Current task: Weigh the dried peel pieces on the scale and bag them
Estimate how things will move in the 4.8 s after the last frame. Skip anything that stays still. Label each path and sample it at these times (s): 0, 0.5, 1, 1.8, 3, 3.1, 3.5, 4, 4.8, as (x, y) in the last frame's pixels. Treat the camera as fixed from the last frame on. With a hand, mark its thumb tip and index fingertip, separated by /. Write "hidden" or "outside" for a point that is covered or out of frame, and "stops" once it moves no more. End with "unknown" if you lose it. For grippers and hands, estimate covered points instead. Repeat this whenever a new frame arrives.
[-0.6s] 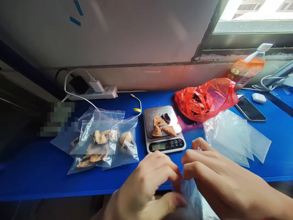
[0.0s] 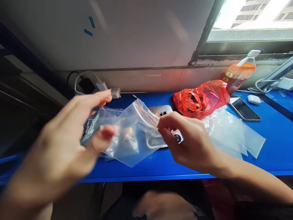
long tan dried peel piece: (167, 127) (167, 127) (164, 134) (146, 129) hidden hidden hidden hidden hidden
tan and dark dried peel pair: (161, 114) (161, 114) (161, 114) (161, 114) (158, 118) (159, 117) (156, 117) (155, 116) (156, 120)
left hand: (129, 135)/(119, 99) (143, 151)/(134, 115) (149, 145)/(141, 111) (147, 152)/(140, 114) (141, 145)/(136, 113) (141, 145)/(138, 114) (141, 145)/(139, 115) (142, 145)/(141, 115) (142, 144)/(142, 116)
right hand: (167, 133)/(162, 134) (168, 137)/(165, 128) (175, 133)/(169, 128) (155, 139)/(149, 134) (161, 122)/(157, 118) (162, 121)/(158, 121) (159, 120)/(156, 119) (156, 121)/(154, 120) (158, 121)/(158, 117)

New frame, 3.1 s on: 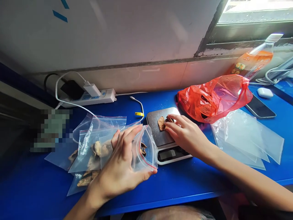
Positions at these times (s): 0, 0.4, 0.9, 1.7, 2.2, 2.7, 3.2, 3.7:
clear zip bag with red seal: (136, 150) (137, 150) (137, 149) (137, 149) (136, 147) (146, 142) (190, 155) (189, 151)
tan and dark dried peel pair: (164, 123) (162, 123) (160, 123) (162, 127) (149, 143) hidden hidden hidden
left hand: (149, 164)/(143, 128) (149, 164)/(144, 128) (151, 164)/(146, 129) (150, 162)/(147, 130) (156, 164)/(139, 125) (159, 148)/(126, 98) (164, 130)/(157, 125) (192, 134)/(184, 137)
right hand: (170, 129)/(165, 128) (166, 128)/(162, 126) (163, 129)/(160, 128) (165, 130)/(164, 124) (152, 146)/(152, 144) (176, 137)/(178, 143) (227, 133)/(227, 117) (208, 136)/(200, 124)

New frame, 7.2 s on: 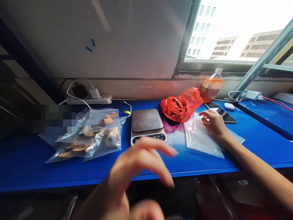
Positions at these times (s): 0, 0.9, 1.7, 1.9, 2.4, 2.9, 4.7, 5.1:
red plastic bag of dried peel: (181, 107) (181, 107) (181, 107) (176, 107) (177, 107) (176, 108) (167, 105) (167, 105)
cluster of curled dark peel: hidden hidden hidden hidden hidden hidden (180, 91) (146, 118)
left hand: (149, 165)/(149, 151) (138, 140)/(136, 120) (138, 139)/(136, 122) (133, 148)/(136, 122) (133, 148)/(136, 122) (133, 147)/(135, 122) stops
right hand: (205, 117)/(199, 116) (164, 142)/(160, 136) (168, 136)/(163, 133) (183, 109)/(182, 113) (169, 95)/(170, 93) (174, 101)/(175, 99) (182, 94)/(179, 94) (154, 121)/(151, 113)

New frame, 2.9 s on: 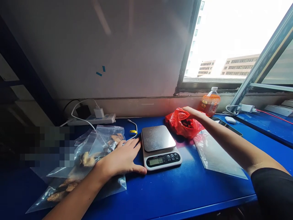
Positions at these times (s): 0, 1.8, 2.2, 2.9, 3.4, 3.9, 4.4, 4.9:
cluster of curled dark peel: hidden (193, 109) (159, 137) stops
thin flat dried peel piece: hidden hidden hidden hidden hidden (196, 110) (192, 108) (165, 127)
right hand: (179, 116)/(180, 115) (193, 111)/(190, 111) (166, 139)/(162, 130) (191, 118)/(190, 119) (187, 128)/(189, 130) (199, 113)/(197, 110) (196, 114)/(195, 112) (173, 130)/(171, 130)

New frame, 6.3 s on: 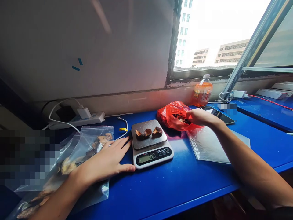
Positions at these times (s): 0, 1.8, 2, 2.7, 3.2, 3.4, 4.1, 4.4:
left hand: (137, 168)/(132, 139) (136, 167)/(133, 139) (136, 167)/(133, 139) (135, 168)/(132, 140) (135, 167)/(133, 139) (136, 167)/(133, 139) (135, 168)/(132, 139) (130, 164)/(129, 141)

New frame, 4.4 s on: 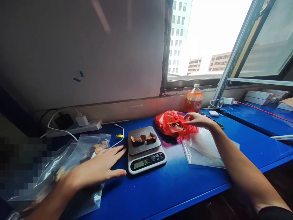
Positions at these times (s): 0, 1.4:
left hand: (126, 170)/(126, 148) (164, 128)/(163, 124)

